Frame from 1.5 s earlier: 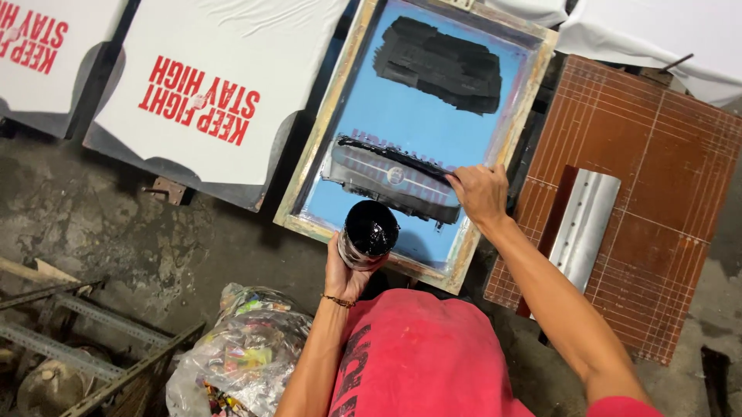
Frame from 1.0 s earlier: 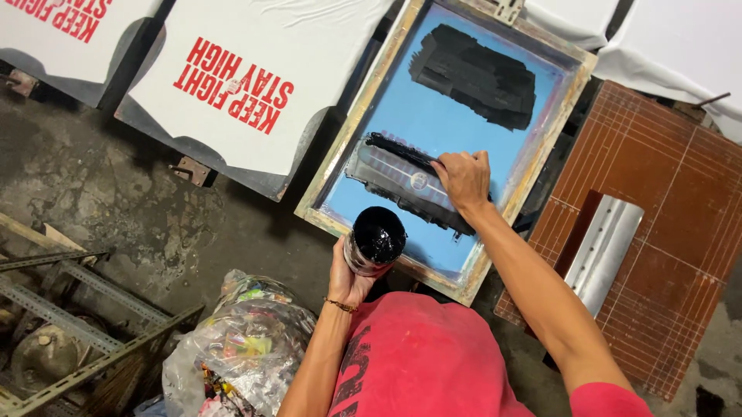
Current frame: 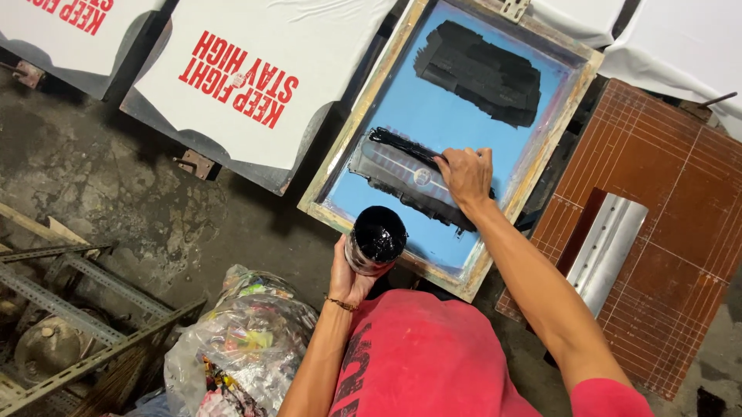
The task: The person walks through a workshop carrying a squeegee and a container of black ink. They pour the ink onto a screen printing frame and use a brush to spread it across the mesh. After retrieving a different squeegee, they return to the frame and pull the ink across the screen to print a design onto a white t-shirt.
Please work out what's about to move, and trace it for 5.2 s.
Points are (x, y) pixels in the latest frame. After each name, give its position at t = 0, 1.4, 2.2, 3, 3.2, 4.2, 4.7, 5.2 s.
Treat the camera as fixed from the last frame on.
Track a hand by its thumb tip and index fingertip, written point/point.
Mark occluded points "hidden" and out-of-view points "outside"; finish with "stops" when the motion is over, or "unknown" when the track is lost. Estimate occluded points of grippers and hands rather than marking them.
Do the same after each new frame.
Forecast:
black ink container: (377, 239) (411, 240) (398, 241) (413, 240) (419, 238) (420, 244) (413, 246) (411, 237)
ink-coated metal spatula: (420, 153) (499, 198) (447, 167) (512, 188) (528, 198) (468, 240) (475, 254) (491, 243)
left hand: (347, 229)/(374, 230) (386, 225)/(410, 230) (375, 229)/(399, 233) (390, 226)/(414, 233) (394, 223)/(418, 231) (386, 225)/(403, 219) (379, 223)/(394, 213) (379, 217)/(397, 209)
right hand: (436, 159)/(446, 162) (533, 224)/(540, 226) (479, 187)/(488, 189) (550, 211)/(556, 212) (564, 214)/(576, 219) (482, 251)/(499, 247) (496, 269)/(505, 268) (532, 254)/(536, 260)

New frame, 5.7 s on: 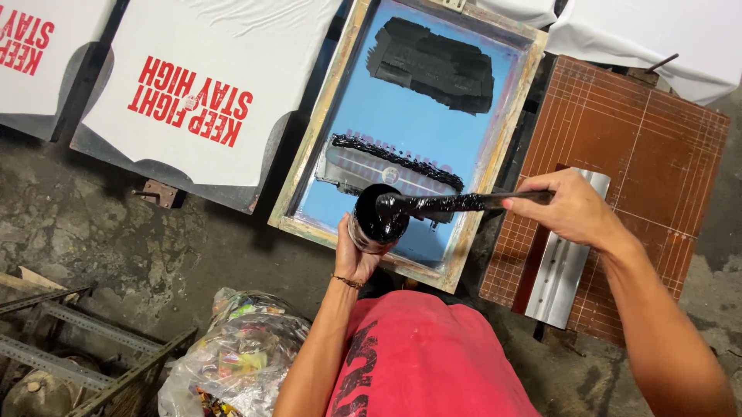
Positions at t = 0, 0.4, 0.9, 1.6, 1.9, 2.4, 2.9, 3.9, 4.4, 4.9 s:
black ink container: (379, 218) (371, 215) (356, 233) (365, 236) (373, 236) (389, 235) (393, 229) (387, 253) (422, 281) (616, 403)
ink-coated metal spatula: (466, 203) (440, 149) (382, 136) (401, 156) (427, 167) (463, 180) (499, 194) (394, 243) (466, 240) (679, 372)
left hand: (350, 213)/(373, 203) (342, 209)/(368, 208) (327, 228)/(352, 225) (334, 229)/(361, 225) (342, 228)/(368, 225) (358, 225)/(385, 226) (362, 223)/(387, 217) (367, 231)/(398, 232) (394, 238)/(415, 245) (550, 329)/(558, 346)
right hand: (505, 203)/(508, 211) (479, 165)/(486, 171) (405, 145)/(414, 145) (440, 168)/(449, 168) (469, 184)/(476, 183) (501, 202)/(506, 201) (535, 209)/(555, 201) (384, 236)/(419, 242) (487, 325)/(529, 229) (549, 405)/(644, 377)

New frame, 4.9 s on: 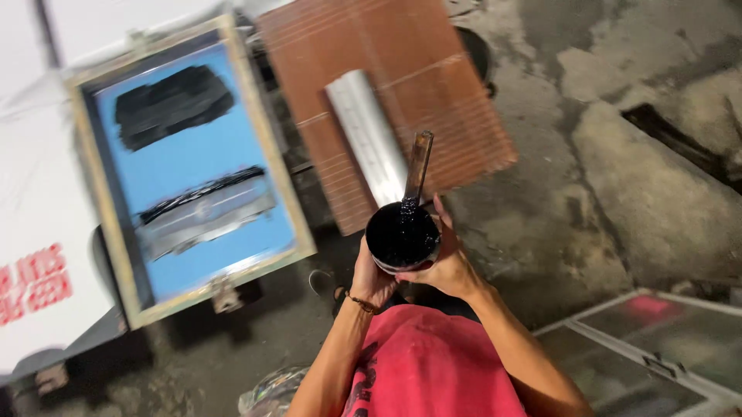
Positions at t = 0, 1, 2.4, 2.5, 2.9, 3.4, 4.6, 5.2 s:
black ink container: (402, 237) (658, 59) (445, 157) (443, 154) (443, 154) (443, 154) hidden hidden
ink-coated metal spatula: (416, 176) (706, 14) (446, 147) (444, 140) (444, 140) (444, 140) hidden hidden
long aluminum squeegee with red blade: (368, 145) (368, 145) (368, 145) (368, 145) (368, 145) (368, 145) outside outside
left hand: (374, 220)/(402, 225) (587, 99)/(581, 90) (438, 183)/(424, 179) (441, 182)/(429, 182) (462, 185)/(464, 190) (420, 252)/(422, 243) outside outside
right hand: (400, 278)/(442, 196) (603, 129)/(648, 83) (460, 167)/(450, 150) (464, 167)/(459, 149) (486, 141)/(489, 140) (495, 112)/(480, 118) outside outside

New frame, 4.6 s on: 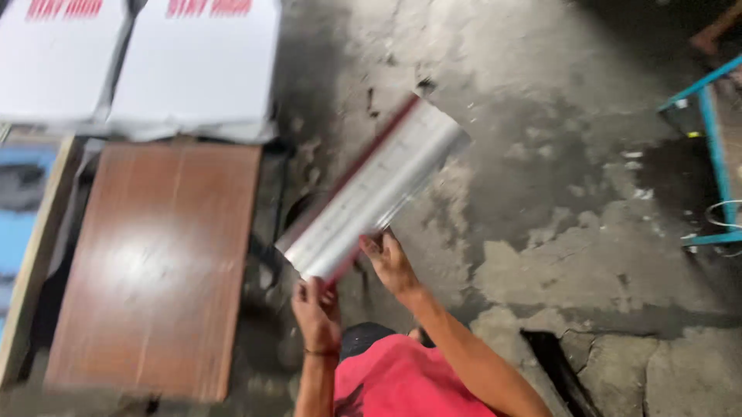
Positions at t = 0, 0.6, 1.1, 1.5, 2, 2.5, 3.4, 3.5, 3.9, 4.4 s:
long aluminum squeegee with red blade: (373, 191) (551, 15) outside outside outside outside outside outside outside outside
left hand: (312, 278)/(315, 295) (466, 85)/(472, 92) outside outside outside outside outside outside outside outside
right hand: (363, 241)/(365, 240) (563, 44)/(569, 41) outside outside outside outside outside outside outside outside

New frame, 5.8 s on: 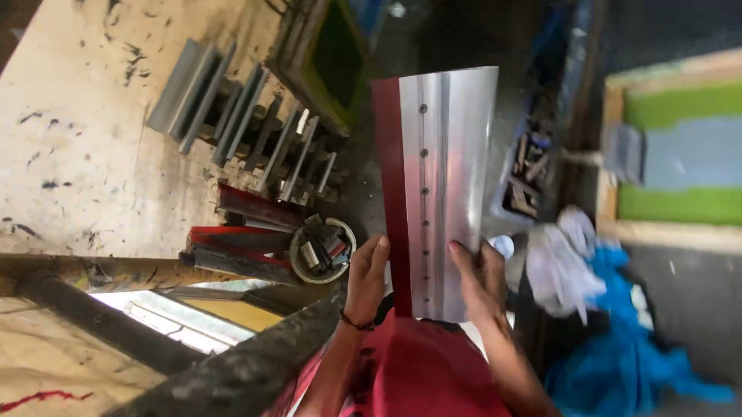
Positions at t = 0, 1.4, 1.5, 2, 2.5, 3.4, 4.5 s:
long aluminum squeegee with red blade: (432, 195) (298, 101) (289, 116) (268, 153) (284, 186) (288, 209) (277, 143)
shorter aluminum squeegee with dark red blade: (327, 173) (327, 173) (327, 173) (327, 173) (327, 173) (325, 148) (310, 86)
left hand: (381, 237)/(394, 264) (291, 132)/(321, 125) (287, 139)/(313, 129) (256, 158)/(278, 157) (284, 198)/(299, 192) (292, 218)/(299, 211) (280, 137)/(288, 145)
right hand: (451, 239)/(457, 260) (326, 88)/(344, 97) (315, 98)/(335, 107) (285, 137)/(306, 137) (299, 160)/(302, 165) (326, 158)/(331, 162) (305, 72)/(286, 52)

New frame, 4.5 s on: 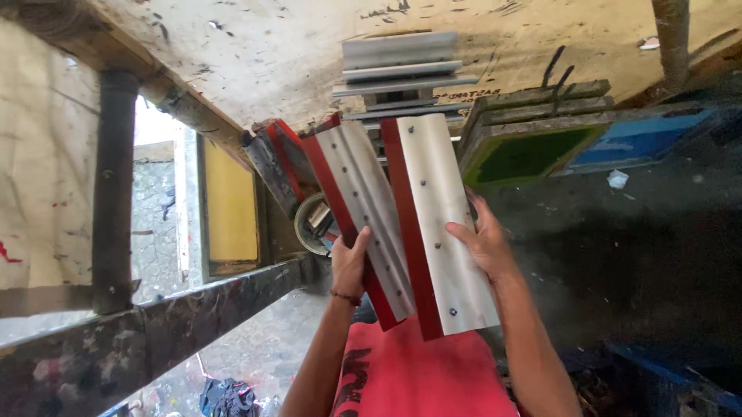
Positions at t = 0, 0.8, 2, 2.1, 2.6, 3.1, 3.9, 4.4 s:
long aluminum squeegee with red blade: (364, 222) (350, 248) (342, 256) (343, 255) (356, 248) (351, 244) stops
shorter aluminum squeegee with dark red blade: (439, 226) (385, 201) (402, 236) (411, 238) (419, 226) (422, 227) (419, 220) (415, 216)
left hand: (370, 224)/(368, 231) (338, 233)/(345, 234) (329, 248)/(336, 250) (329, 247)/(336, 249) (336, 237)/(341, 238) (316, 238)/(335, 237) stops
right hand: (447, 225)/(464, 185) (394, 188)/(386, 182) (411, 228)/(410, 210) (419, 232)/(420, 213) (429, 221)/(427, 206) (429, 221)/(424, 210) (426, 216)/(422, 215) (420, 211)/(415, 209)

